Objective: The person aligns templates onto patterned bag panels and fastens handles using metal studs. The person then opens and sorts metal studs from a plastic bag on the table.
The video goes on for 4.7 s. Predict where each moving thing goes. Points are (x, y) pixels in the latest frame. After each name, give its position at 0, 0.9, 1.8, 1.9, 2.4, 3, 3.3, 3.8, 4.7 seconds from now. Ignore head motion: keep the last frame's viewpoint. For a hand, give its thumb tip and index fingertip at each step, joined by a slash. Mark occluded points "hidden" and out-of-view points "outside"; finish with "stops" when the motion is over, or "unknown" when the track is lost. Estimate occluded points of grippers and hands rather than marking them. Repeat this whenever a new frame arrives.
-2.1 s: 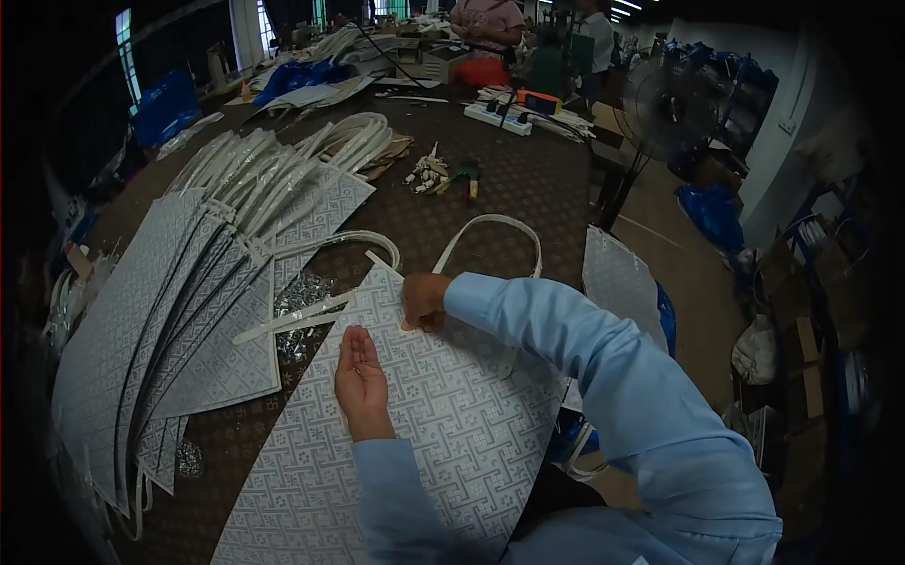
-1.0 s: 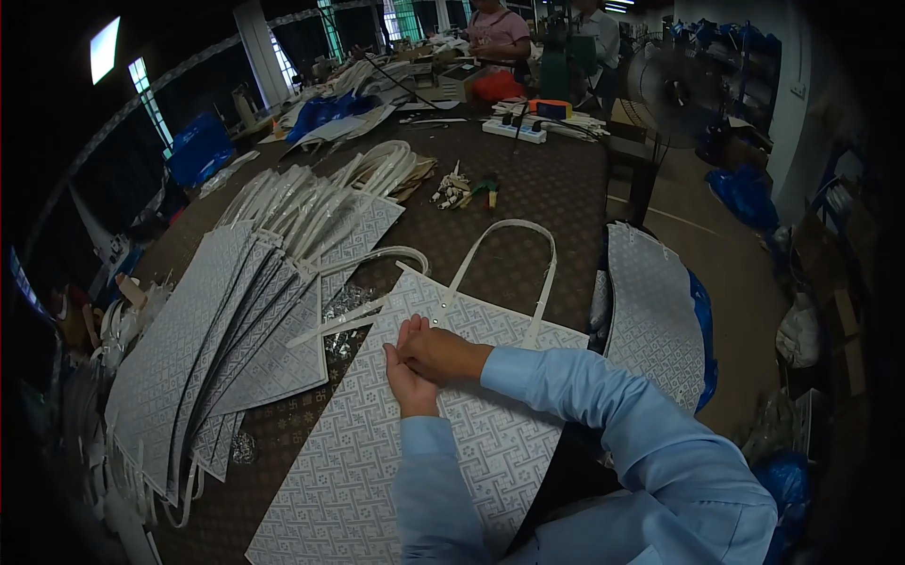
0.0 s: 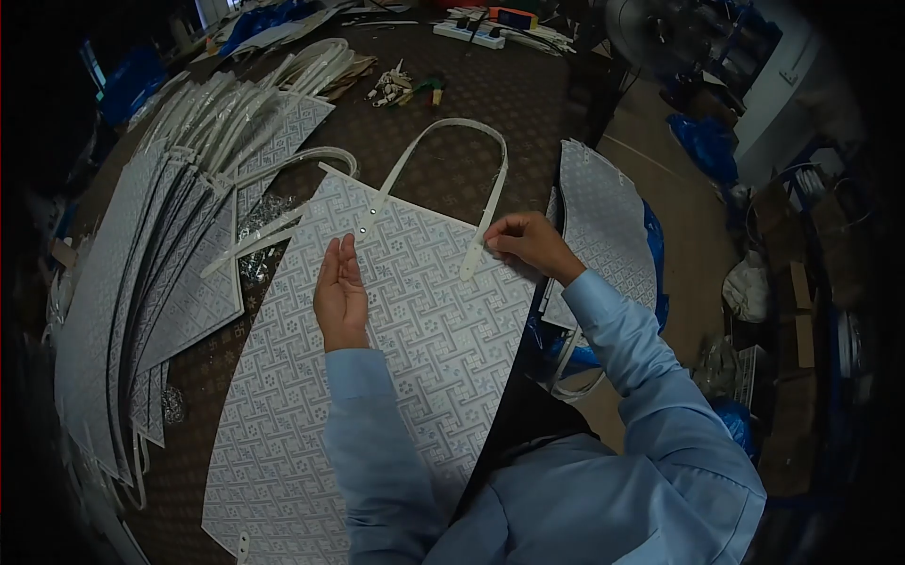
white patterned bag panel with handles: (365, 374) (365, 374) (365, 374) (365, 374) (365, 374) (365, 374) (365, 374) (365, 374) (349, 467)
small silver metal stud: hidden hidden hidden hidden (480, 248) (458, 267) (458, 268) (477, 267) (477, 267)
left hand: (326, 252)/(335, 241) (332, 250)/(343, 239) (372, 254)/(407, 231) (371, 253)/(404, 231) (352, 249)/(382, 230) (357, 247)/(384, 233) (360, 246)/(387, 232) (369, 250)/(388, 239) outside
right hand: (493, 242)/(489, 238) (475, 248)/(482, 244) (410, 290)/(412, 282) (408, 291)/(409, 283) (482, 252)/(479, 252) (470, 269)/(465, 268) (466, 269)/(473, 264) (479, 257)/(493, 259) (540, 232)/(534, 219)

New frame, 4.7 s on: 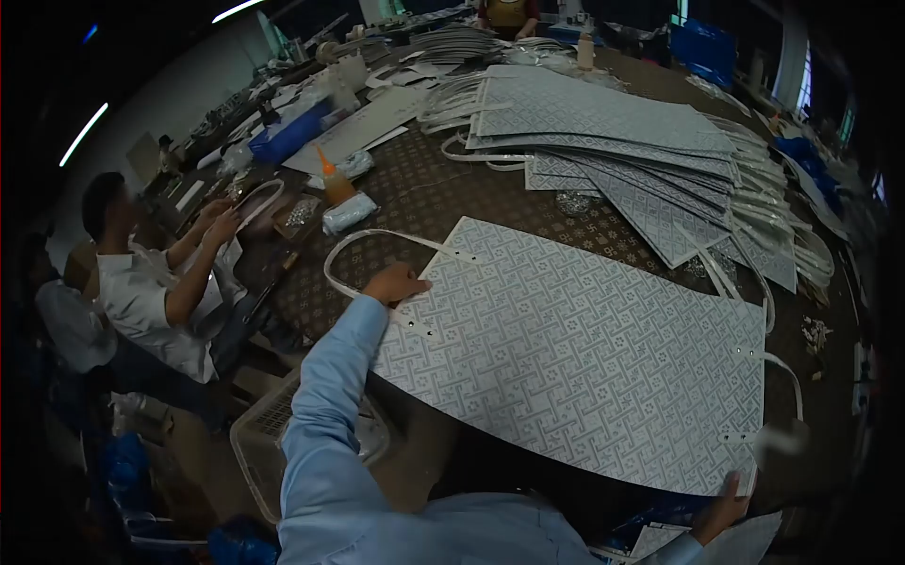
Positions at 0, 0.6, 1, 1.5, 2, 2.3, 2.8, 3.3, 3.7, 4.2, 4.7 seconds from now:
white patterned bag panel with handles: (566, 350) (675, 511) outside (693, 548) (717, 551) stops
left hand: (429, 289)/(420, 290) (620, 442)/(621, 430) (629, 535)/(625, 533) outside (650, 466)/(653, 473) (572, 318)/(577, 298) (540, 289)/(545, 275) (646, 218)/(645, 221) (649, 216)/(647, 215) (623, 189)/(626, 191) (645, 184)/(646, 191)
right hand: (743, 473)/(747, 470) outside unknown

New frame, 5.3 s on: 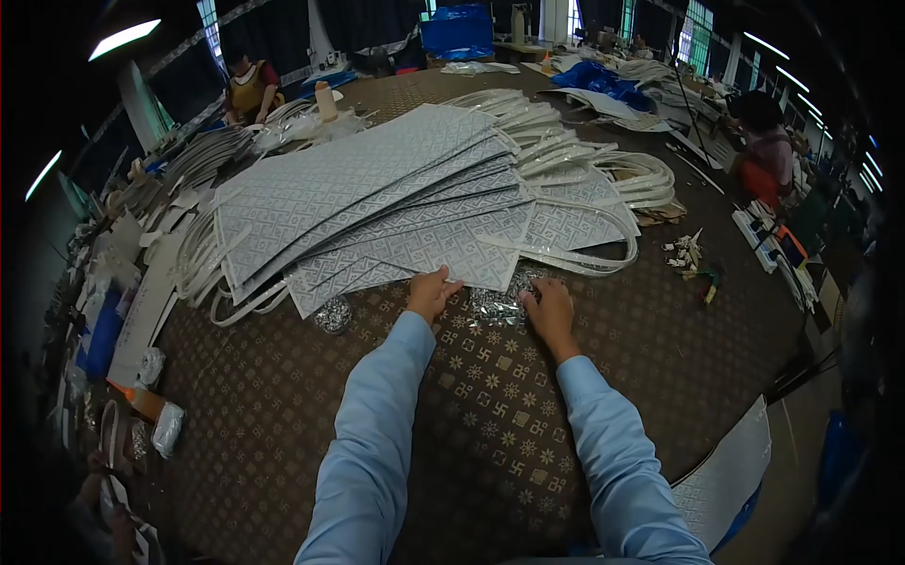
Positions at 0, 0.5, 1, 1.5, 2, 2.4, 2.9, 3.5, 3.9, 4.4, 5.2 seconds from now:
clear plastic bag of metal studs: (502, 301) (498, 354) (451, 446) (441, 443) (434, 451) (413, 470) (406, 419) (416, 363) (412, 361) (413, 383) (396, 427)
left hand: (444, 265)/(444, 270) (461, 336)/(455, 325) (432, 444)/(432, 432) (420, 442)/(413, 428) (404, 421)/(416, 412) (379, 430)/(394, 418) (364, 387)/(380, 382) (391, 352)/(421, 344) (398, 337)/(421, 339) (386, 356)/(410, 355) (386, 392)/(396, 384)
right hand: (523, 299)/(535, 283) (530, 356)/(541, 335) (488, 361)/(478, 350) (469, 390)/(460, 376) (453, 400)/(450, 381) (420, 426)/(416, 416) (421, 402)/(420, 377) (386, 354)/(432, 332) (392, 320)/(407, 288) (392, 330)/(404, 336) (416, 372)/(409, 358)

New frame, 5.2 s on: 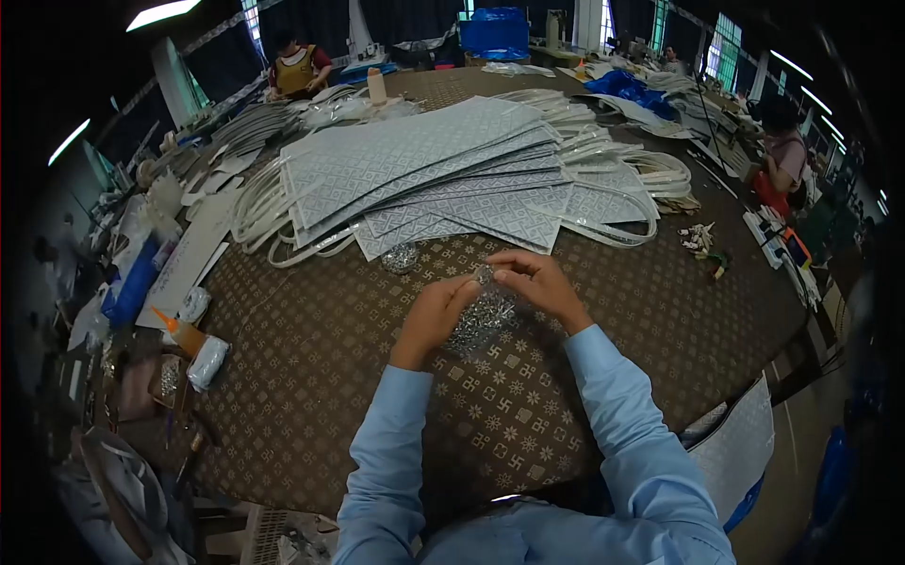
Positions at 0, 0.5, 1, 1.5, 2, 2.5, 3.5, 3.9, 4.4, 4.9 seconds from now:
clear plastic bag of metal studs: (481, 314) (483, 326) (486, 328) (491, 337) (484, 344) (491, 349) (513, 379) (509, 415) (536, 417) (528, 418)
left hand: (474, 286)/(478, 287) (465, 282)/(472, 287) (478, 294)/(477, 293) (483, 303)/(480, 306) (479, 305)/(478, 307) (488, 318)/(491, 315) (515, 347)/(508, 352) (495, 382)/(496, 381) (535, 373)/(527, 380) (534, 377)/(533, 383)
right hand: (498, 272)/(492, 265) (490, 281)/(486, 274) (483, 284)/(489, 277) (489, 285)/(498, 284) (487, 286)/(496, 283) (499, 310)/(504, 299) (528, 336)/(540, 339) (501, 371)/(502, 379) (530, 359)/(531, 377) (548, 370)/(550, 370)

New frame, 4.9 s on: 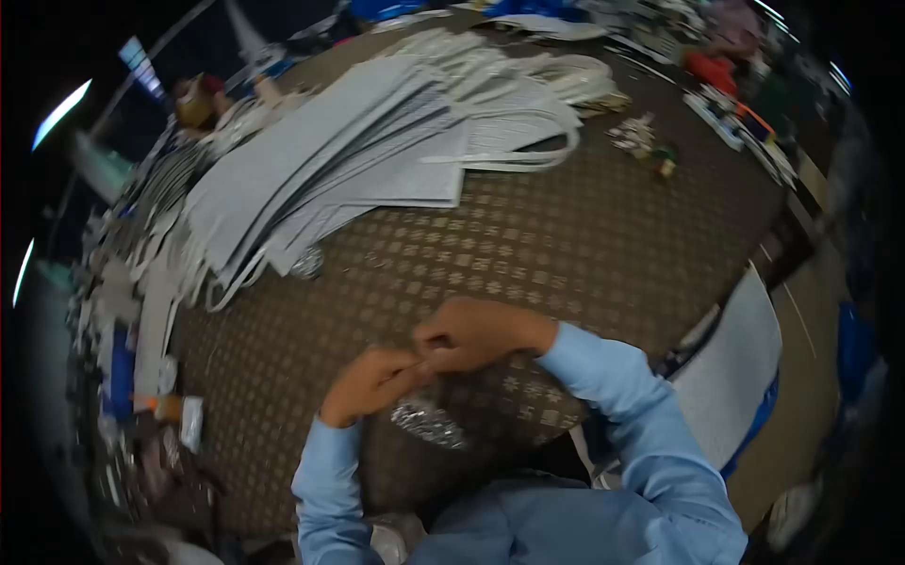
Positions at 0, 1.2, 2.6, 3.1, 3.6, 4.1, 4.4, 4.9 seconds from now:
clear plastic bag of metal studs: (428, 418) (372, 382) (394, 281) (374, 272) (371, 277) (375, 273) stops
left hand: (425, 371)/(431, 375) (350, 346)/(357, 342) (366, 289)/(379, 281) (359, 280)/(367, 266) (348, 279)/(363, 265) (337, 275)/(368, 262) (342, 272)/(372, 255) (339, 274)/(367, 261)
right hand: (433, 362)/(440, 360) (356, 313)/(375, 313) (373, 252)/(377, 261) (344, 245)/(352, 252) (348, 257)/(358, 261) (315, 245)/(322, 243) (482, 253)/(482, 262) (696, 385)/(689, 392)

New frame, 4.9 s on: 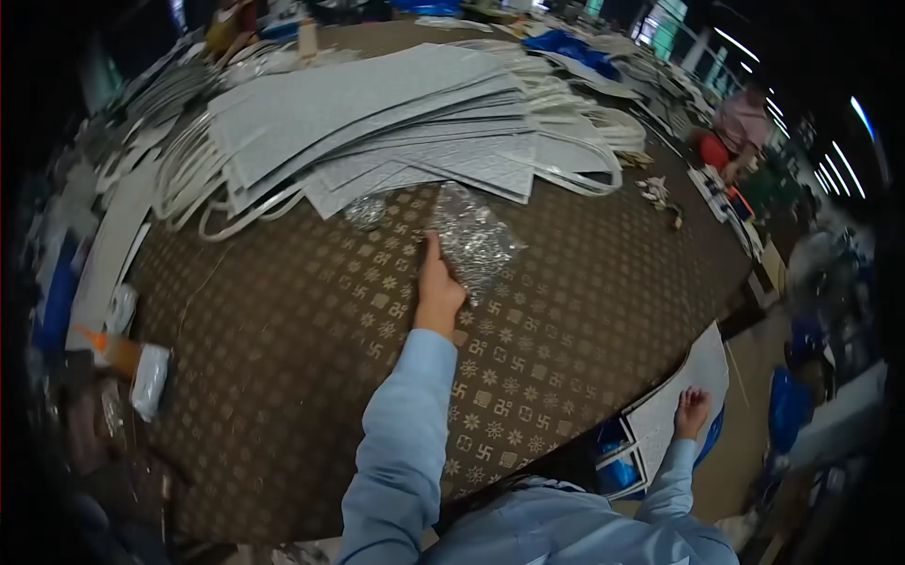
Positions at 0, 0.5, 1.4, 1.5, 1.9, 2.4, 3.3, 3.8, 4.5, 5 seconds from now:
left hand: (431, 232)/(458, 228) (430, 235)/(452, 229) (451, 231)/(457, 229) (450, 232)/(460, 232) (439, 230)/(456, 233) (441, 233)/(455, 240) stops
right hand: (695, 389)/(690, 394) (566, 399)/(556, 389) (439, 196)/(450, 199) (433, 215)/(454, 217) (437, 220)/(453, 221) (442, 218)/(452, 213) (443, 224)/(448, 221) (443, 226)/(443, 219) (442, 231)/(444, 220) (444, 221)/(448, 217)

